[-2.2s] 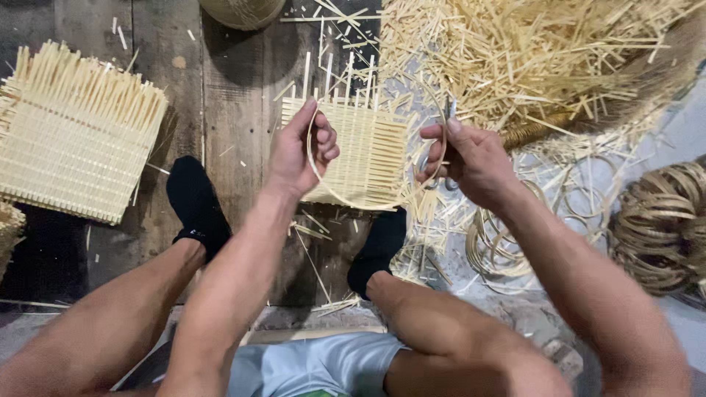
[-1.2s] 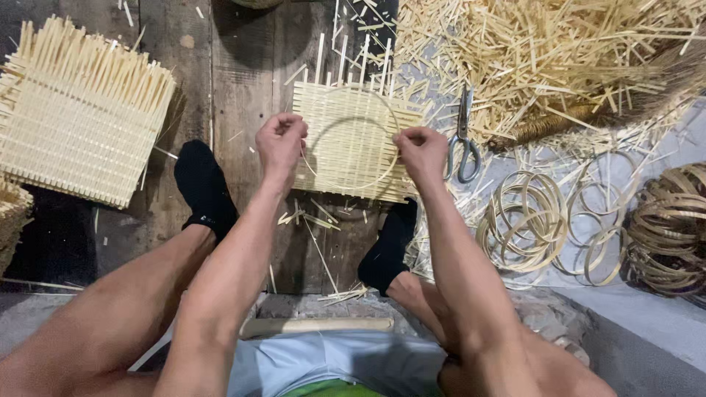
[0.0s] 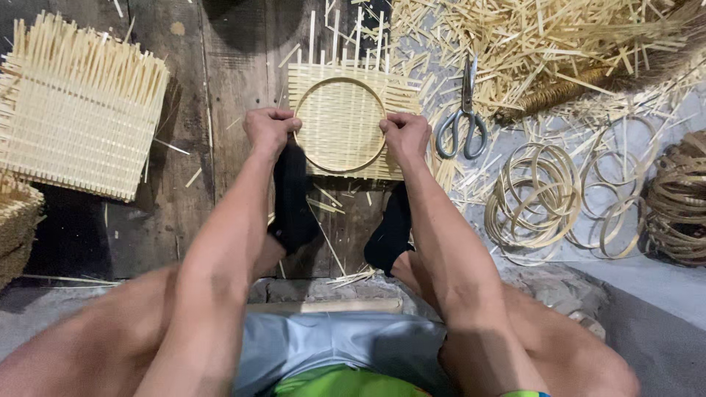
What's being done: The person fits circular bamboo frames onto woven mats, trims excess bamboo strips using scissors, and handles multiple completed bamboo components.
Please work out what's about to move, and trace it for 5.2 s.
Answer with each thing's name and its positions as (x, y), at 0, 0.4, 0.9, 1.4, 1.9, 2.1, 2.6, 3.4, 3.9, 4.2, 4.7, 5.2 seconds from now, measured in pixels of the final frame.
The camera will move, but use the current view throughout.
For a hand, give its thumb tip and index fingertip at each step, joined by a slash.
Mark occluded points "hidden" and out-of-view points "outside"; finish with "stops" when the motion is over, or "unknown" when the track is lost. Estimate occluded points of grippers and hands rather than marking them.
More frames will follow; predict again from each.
thin bamboo hoop: (341, 125) (341, 130) (342, 136) (353, 130) (356, 128) (352, 128) (343, 140) (350, 128) (349, 132) (348, 129) (354, 127) (360, 138)
woven bamboo mat: (345, 122) (345, 122) (345, 122) (341, 90) (351, 87) (355, 77) (347, 97) (382, 121) (388, 102) (377, 96) (381, 96) (390, 106)
round wooden mold: hidden hidden hidden hidden hidden hidden hidden (349, 126) (350, 131) (349, 126) (355, 126) (361, 136)
metal scissors: (464, 114) (464, 114) (464, 114) (464, 114) (464, 114) (464, 114) (464, 114) (464, 114) (467, 122) (453, 168) (419, 135) (420, 130)
left hand: (298, 123)/(291, 116) (299, 128)/(292, 120) (300, 133)/(293, 126) (349, 92)/(347, 87) (347, 91)/(346, 86) (344, 87)/(346, 83) (336, 91)/(335, 95) (338, 180)/(354, 170) (356, 167)/(374, 119) (371, 148)/(357, 95) (389, 152)/(351, 103) (380, 166)/(362, 107)
right hand: (384, 122)/(389, 117) (384, 128)/(389, 124) (365, 140)/(382, 121) (319, 176)/(324, 134) (320, 176)/(322, 134) (339, 153)/(339, 122) (356, 95)/(361, 112) (458, 153)/(465, 148) (450, 155)/(464, 146) (439, 192)/(459, 190) (414, 161)/(434, 153) (423, 147)/(442, 138)

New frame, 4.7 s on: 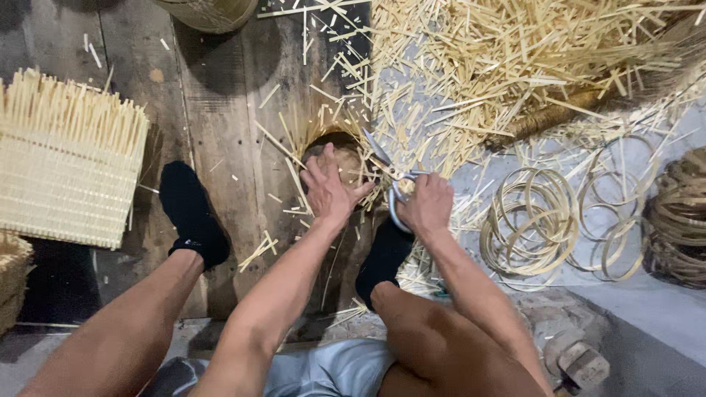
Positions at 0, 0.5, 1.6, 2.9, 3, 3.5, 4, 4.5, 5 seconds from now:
thin bamboo hoop: (335, 165) (342, 177) (341, 179) (333, 175) (336, 175) (334, 182) (328, 175) stops
woven bamboo mat: (335, 162) (343, 172) (343, 175) (334, 175) (336, 175) (334, 182) (329, 175) stops
round wooden mold: (336, 164) (343, 175) (341, 178) (334, 176) (337, 176) (340, 185) (330, 177) stops
left hand: (373, 188)/(330, 143) (364, 203)/(342, 146) (358, 209)/(361, 154) (354, 212)/(359, 158) (352, 214)/(363, 163) (333, 221)/(366, 180) (361, 205)/(339, 159) (343, 215)/(352, 171) (351, 216)/(347, 162)
right hand: (401, 194)/(421, 185) (411, 178)/(431, 168) (415, 178)/(430, 169) (409, 177)/(425, 165) (411, 179)/(424, 165) (405, 180)/(425, 165) (413, 175)/(425, 172) (417, 176)/(425, 174) (407, 169)/(418, 166)

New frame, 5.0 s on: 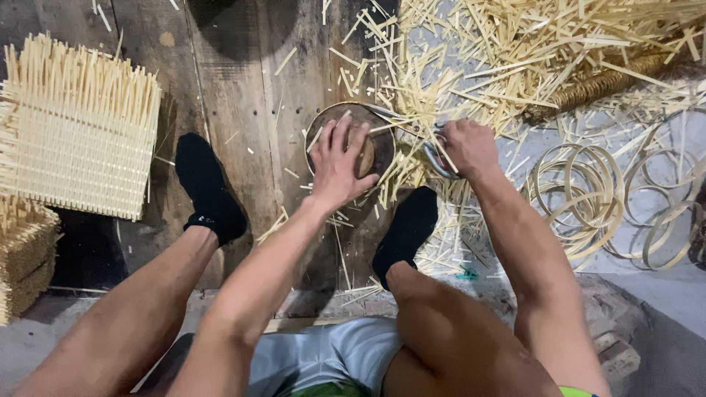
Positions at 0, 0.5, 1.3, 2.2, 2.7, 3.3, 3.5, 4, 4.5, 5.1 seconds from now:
thin bamboo hoop: (351, 148) (352, 152) (356, 159) (358, 163) (354, 162) (355, 149) (356, 148) (379, 135) (334, 136) (330, 124)
woven bamboo mat: (351, 148) hidden hidden hidden hidden hidden hidden (379, 135) (334, 136) (330, 124)
round wooden mold: (352, 150) (353, 153) (357, 160) (357, 166) (354, 162) (355, 148) (355, 146) (388, 148) (396, 169) (431, 166)
metal scissors: (425, 140) (420, 136) (446, 129) (468, 112) stops
left hand: (373, 187)/(371, 129) (356, 191)/(375, 143) (363, 194)/(382, 161) (371, 118)/(362, 119) (320, 157)/(314, 151) (341, 181)/(345, 177) (339, 177)/(340, 177) (381, 146)/(366, 111) (289, 114)/(298, 139) (299, 171)/(320, 153)
right hand: (437, 139)/(449, 135) (440, 143)/(452, 142) (443, 141)/(463, 135) (396, 148)/(399, 152) (392, 168)/(394, 170) (387, 168)/(386, 178) (386, 167)/(387, 177) (378, 167)/(386, 152) (419, 192)/(405, 156) (450, 186)/(436, 158)

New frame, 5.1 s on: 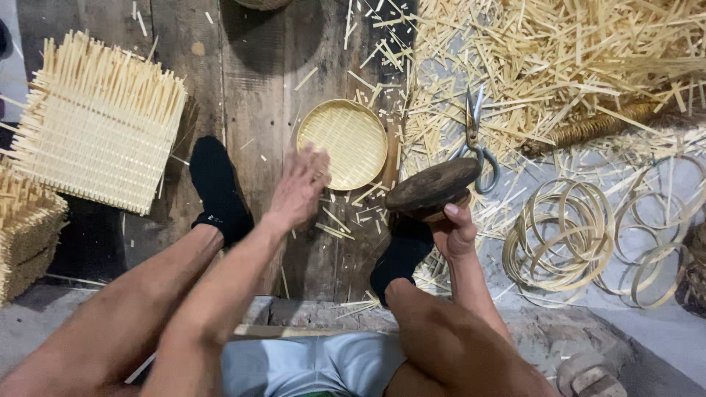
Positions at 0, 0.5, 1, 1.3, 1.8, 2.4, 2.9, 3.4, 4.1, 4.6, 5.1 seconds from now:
thin bamboo hoop: (342, 144) outside outside outside hidden hidden hidden hidden hidden hidden hidden
woven bamboo mat: (342, 144) outside outside outside hidden hidden hidden hidden hidden hidden hidden
round wooden mold: (434, 189) (434, 189) (430, 191) (414, 185) (367, 156) (369, 155) hidden hidden hidden hidden hidden
woven bamboo mat: (101, 127) (101, 127) (101, 127) (101, 127) (81, 122) (33, 92) (358, 173) (374, 164) (382, 161) (392, 153) (392, 153)
thin bamboo hoop: hidden hidden hidden hidden hidden hidden hidden hidden (579, 232) (595, 238) (483, 159)
left hand: (309, 185)/(330, 170) outside outside outside (166, 155)/(120, 127) (71, 101)/(82, 108) (344, 225)/(358, 201) (321, 162)/(314, 154) (325, 157)/(315, 141) (295, 141)/(266, 118) (394, 127)/(421, 129)
right hand: (450, 208)/(438, 183) (450, 207)/(442, 180) (445, 208)/(437, 182) (439, 197)/(419, 179) (389, 164)/(379, 161) (397, 184)/(394, 180) (444, 171)/(422, 168) (421, 182)/(415, 173) (557, 219)/(570, 215) (560, 265)/(563, 269) (548, 212)/(538, 205)

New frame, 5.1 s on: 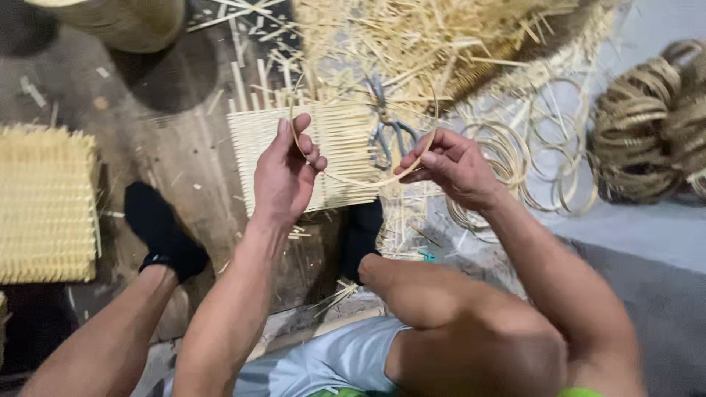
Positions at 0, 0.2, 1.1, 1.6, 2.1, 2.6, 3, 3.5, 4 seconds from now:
thin bamboo hoop: (364, 127) (332, 134) (313, 229) (313, 227) (285, 164) (280, 153) (295, 138) (294, 151) (295, 150)
left hand: (282, 125)/(310, 122) (250, 129)/(271, 131) (233, 102)/(260, 176) (222, 100)/(255, 166) (205, 101)/(214, 125) (190, 100)/(196, 131) (240, 136)/(237, 134) (255, 156)/(247, 148) (255, 155)/(248, 149)
right hand: (430, 152)/(423, 151) (394, 129)/(391, 109) (263, 176)/(262, 165) (259, 175)/(265, 148) (347, 82)/(319, 99) (343, 87)/(345, 122) (340, 125)/(344, 123) (334, 140)/(337, 133) (334, 140)/(337, 135)

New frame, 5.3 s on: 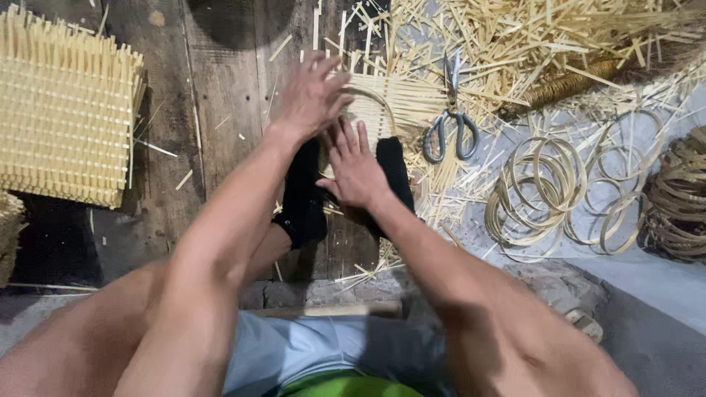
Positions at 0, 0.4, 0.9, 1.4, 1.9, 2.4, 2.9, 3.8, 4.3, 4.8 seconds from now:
metal scissors: (451, 112) (451, 112) (451, 112) (451, 112) (451, 112) (450, 141) (437, 133) (405, 152) (407, 145) (417, 139)
woven bamboo mat: (359, 124) (369, 123) (355, 139) (359, 124) (355, 140) (345, 144) (346, 157) (354, 154) (356, 154) (351, 158)
thin bamboo hoop: (351, 135) (360, 135) (355, 138) (358, 124) (346, 142) (336, 144) (341, 152) (346, 145) stops
left hand: (344, 98)/(341, 80) (358, 89)/(358, 81) (355, 86)/(354, 89) (375, 107)/(367, 74) (329, 194)/(345, 179) (364, 161)/(345, 108) (354, 180)/(364, 129) (377, 164)/(342, 112) (375, 169)/(350, 115) (357, 184)/(366, 125)
right hand: (322, 181)/(340, 126) (327, 179)/(332, 135) (370, 90)/(367, 89) (484, 71)/(473, 80) (450, 157)/(460, 152) (447, 164)/(452, 159) (408, 167)/(415, 170) (414, 168)/(431, 161) (417, 159)/(435, 151) (426, 150)/(439, 143)

